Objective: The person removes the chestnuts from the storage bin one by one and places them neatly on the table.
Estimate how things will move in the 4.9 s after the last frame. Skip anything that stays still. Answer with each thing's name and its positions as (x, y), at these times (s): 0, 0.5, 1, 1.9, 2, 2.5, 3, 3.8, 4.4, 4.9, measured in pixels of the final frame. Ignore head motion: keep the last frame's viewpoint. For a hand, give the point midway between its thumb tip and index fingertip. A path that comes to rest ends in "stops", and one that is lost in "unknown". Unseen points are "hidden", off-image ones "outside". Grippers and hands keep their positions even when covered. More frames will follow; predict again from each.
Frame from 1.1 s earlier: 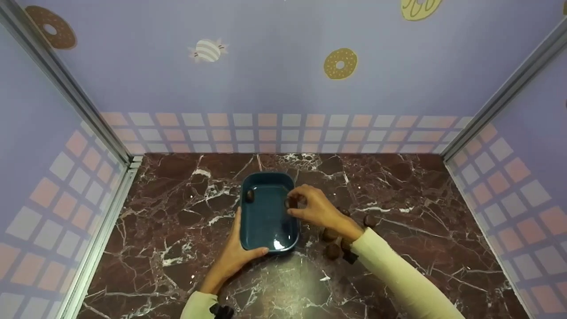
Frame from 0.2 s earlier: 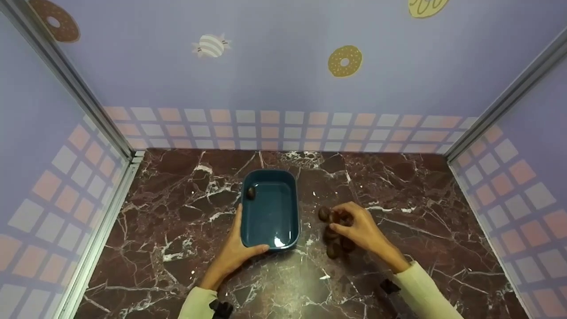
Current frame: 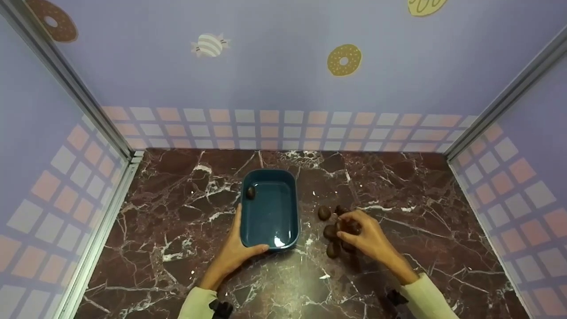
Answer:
brown chestnut: (342, 225) (362, 240) (370, 252) stops
right hand: (336, 223) (356, 237) (364, 246) (360, 226) (355, 222) (328, 202) (306, 190) (274, 183) (256, 187) (249, 189)

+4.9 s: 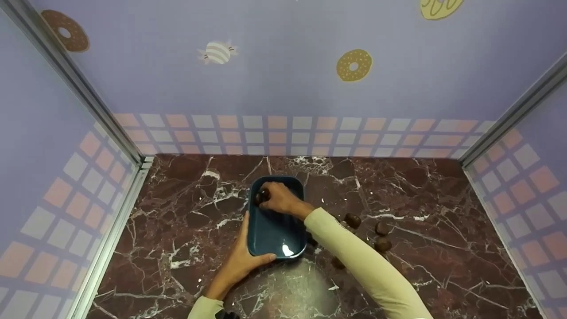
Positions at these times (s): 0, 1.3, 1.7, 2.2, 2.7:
brown chestnut: (260, 197) (287, 195) (300, 197) (322, 199) (344, 201)
right hand: (257, 195) (281, 193) (294, 196) (317, 197) (338, 197)

